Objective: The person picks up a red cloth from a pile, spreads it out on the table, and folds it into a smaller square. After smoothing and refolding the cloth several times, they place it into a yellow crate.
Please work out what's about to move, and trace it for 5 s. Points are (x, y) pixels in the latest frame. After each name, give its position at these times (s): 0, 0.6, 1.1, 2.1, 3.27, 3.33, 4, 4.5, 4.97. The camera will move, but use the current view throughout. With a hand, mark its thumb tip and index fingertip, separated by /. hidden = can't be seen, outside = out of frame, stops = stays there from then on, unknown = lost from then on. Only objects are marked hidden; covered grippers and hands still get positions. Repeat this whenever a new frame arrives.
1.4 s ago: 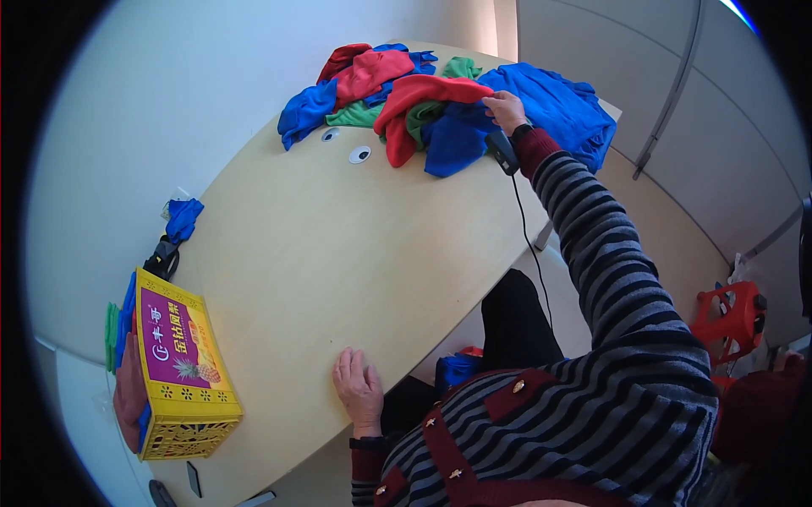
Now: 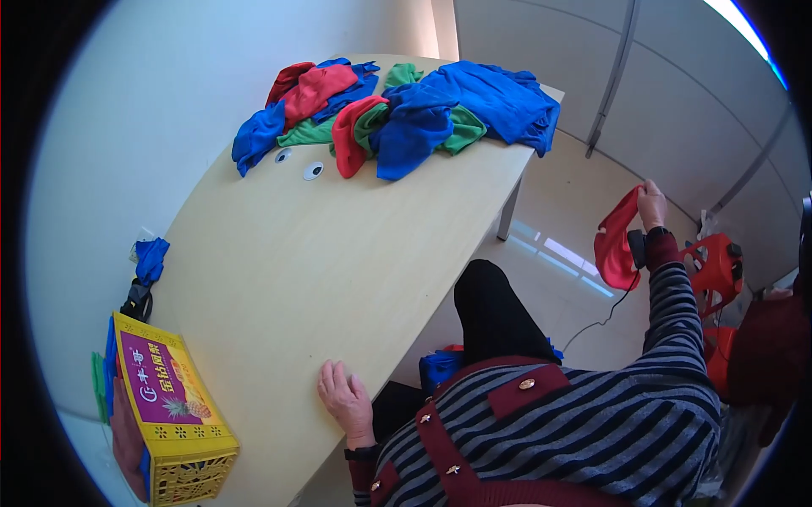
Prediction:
red cloth: (615, 241) (599, 248) (599, 237) (285, 385) (305, 367) (305, 370) (229, 273) (331, 353) (315, 353)
left hand: (353, 379)/(339, 364) (354, 379)/(340, 367) (356, 380)/(343, 368) (320, 400)/(313, 396) (268, 366)/(268, 372) (263, 368)/(265, 373) (149, 419)/(150, 410) (281, 470)/(282, 465) (242, 395)/(240, 396)
right hand: (638, 188)/(639, 190) (607, 197)/(609, 201) (637, 166)/(637, 167) (376, 407)/(375, 404) (269, 353)/(266, 344) (270, 343)/(269, 336) (355, 83)/(348, 86) (467, 236)/(463, 239) (352, 250)/(347, 248)

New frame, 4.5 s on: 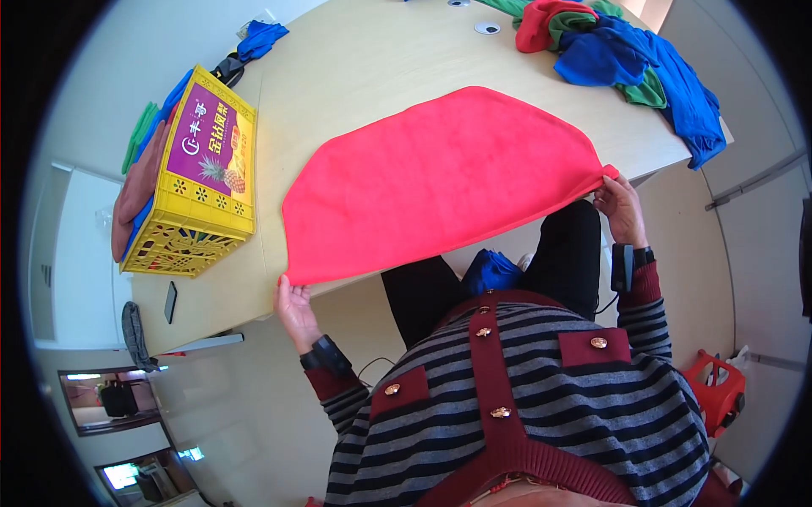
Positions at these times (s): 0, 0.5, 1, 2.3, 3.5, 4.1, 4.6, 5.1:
red cloth: (438, 177) (420, 167) (434, 149) (434, 149) (448, 130) (452, 118) (460, 102) (470, 58)
left hand: (282, 277)/(286, 272) (302, 173)/(299, 173) (425, 175)/(417, 173) (420, 178)/(421, 172) (313, 221)/(300, 220) (226, 157)/(216, 147) (281, 74)/(281, 65) (335, 49)/(337, 43)
right hand: (609, 172)/(604, 172) (529, 97)/(522, 93) (435, 178)/(439, 171) (432, 174)/(427, 156) outside outside (607, 0)/outside (583, 116)/(580, 96)

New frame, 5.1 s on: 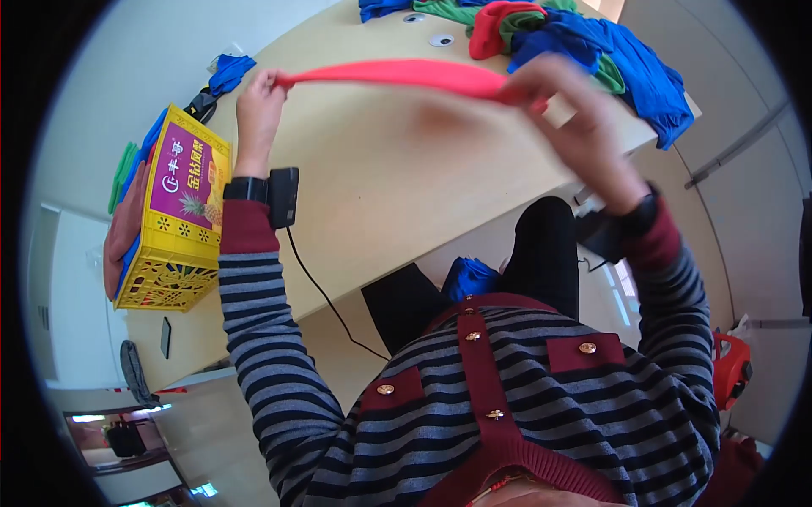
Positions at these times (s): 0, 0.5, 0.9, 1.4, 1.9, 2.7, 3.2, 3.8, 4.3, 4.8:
red cloth: (406, 74) (401, 162) (390, 166) (389, 166) (382, 166) (372, 143) (390, 160) (400, 183) stops
left hand: (286, 82)/(288, 75) (376, 255)/(370, 243) (338, 233)/(333, 228) (328, 229)/(326, 226) (319, 230)/(317, 226) (221, 137)/(221, 131) (328, 250)/(327, 243) (340, 239)/(337, 230) (373, 226)/(354, 198) (375, 188)/(360, 162)
right hand: (515, 110)/(507, 90) (377, 252)/(376, 246) (465, 180)/(456, 172) (488, 156)/(484, 151) (485, 148)/(482, 144) (467, 10)/(460, 10) (497, 163)/(493, 162) (458, 172)/(457, 163) unknown

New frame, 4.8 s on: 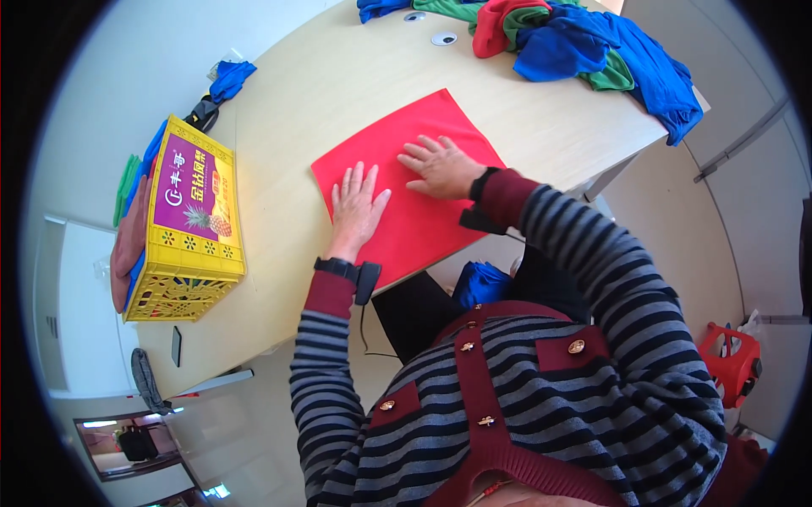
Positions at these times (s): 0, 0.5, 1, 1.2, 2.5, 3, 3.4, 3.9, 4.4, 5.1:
red cloth: (412, 190) (412, 190) (412, 190) (412, 190) (412, 190) (412, 190) (414, 209) (411, 177) (407, 179) (409, 197)
right hand: (408, 187)/(403, 155) (439, 132)/(445, 105) (381, 153)/(379, 128) (400, 131)/(401, 107) (454, 194)/(453, 161) (502, 220)/(483, 187) (522, 219)/(499, 207) (453, 122)/(460, 119) (476, 143)/(482, 127) (491, 165)/(489, 147)

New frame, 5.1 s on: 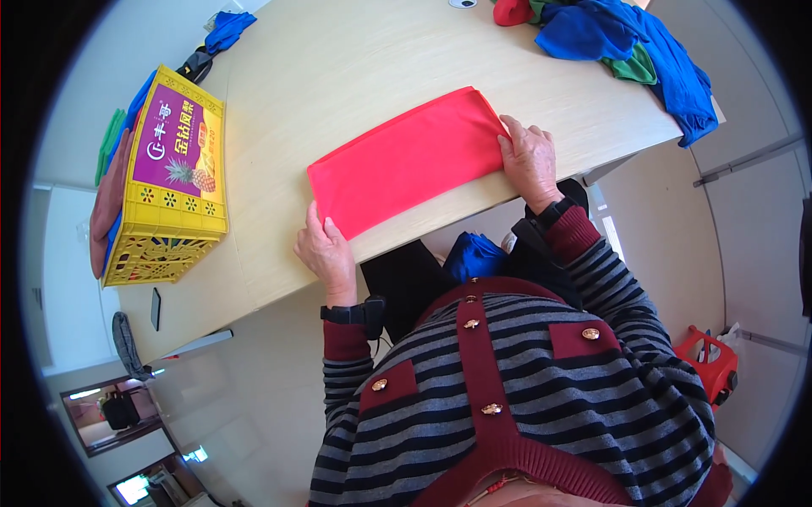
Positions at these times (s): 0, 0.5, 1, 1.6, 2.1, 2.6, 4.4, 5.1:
left hand: (331, 219)/(315, 202) (331, 209)/(317, 191) (386, 182)/(364, 155) (355, 178)/(323, 164) (352, 188)/(320, 174) (384, 195)/(362, 169) (334, 196)/(312, 180) (390, 178)/(371, 152)
right hand: (502, 136)/(503, 117) (484, 130)/(483, 107) (415, 162)/(416, 125) (446, 126)/(458, 94) (463, 139)/(470, 105) (396, 196)/(394, 159) (409, 173)/(413, 135) (405, 166)/(404, 131)

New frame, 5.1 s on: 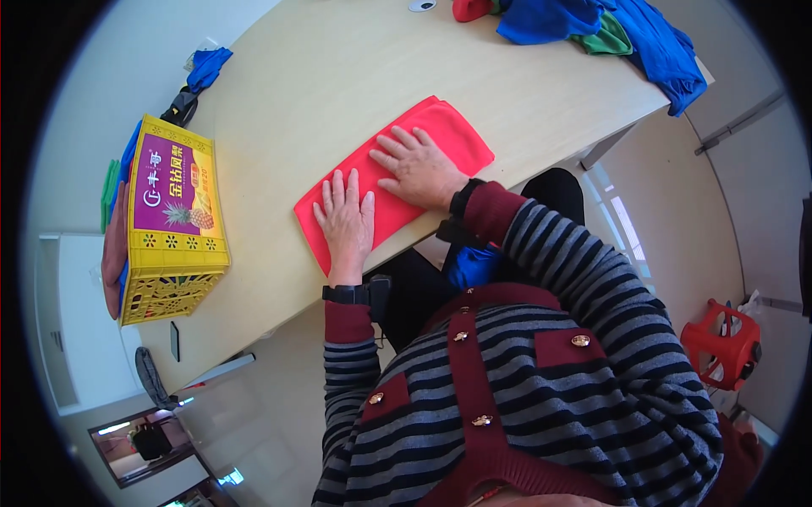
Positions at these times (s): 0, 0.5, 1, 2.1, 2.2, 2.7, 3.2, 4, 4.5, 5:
red cloth: (391, 181) (391, 181) (388, 185) (397, 173) (405, 166) (410, 172) (396, 175) stops
left hand: (369, 196)/(349, 173) (320, 215)/(298, 211) (319, 217)/(311, 217) (384, 128)/(354, 99) (401, 128)/(370, 99) (360, 154)/(349, 142) (394, 192)/(371, 162) (392, 195)/(362, 168) (374, 198)/(348, 177) (397, 186)/(375, 159)
right hand: (381, 183)/(376, 148) (424, 132)/(427, 101) (391, 179)/(385, 143) (396, 257)/(380, 231) (401, 257)/(384, 233) (403, 255)/(387, 232) (414, 274)/(399, 250) (385, 160)/(388, 128) (420, 140)/(426, 109) (397, 187)/(397, 150)

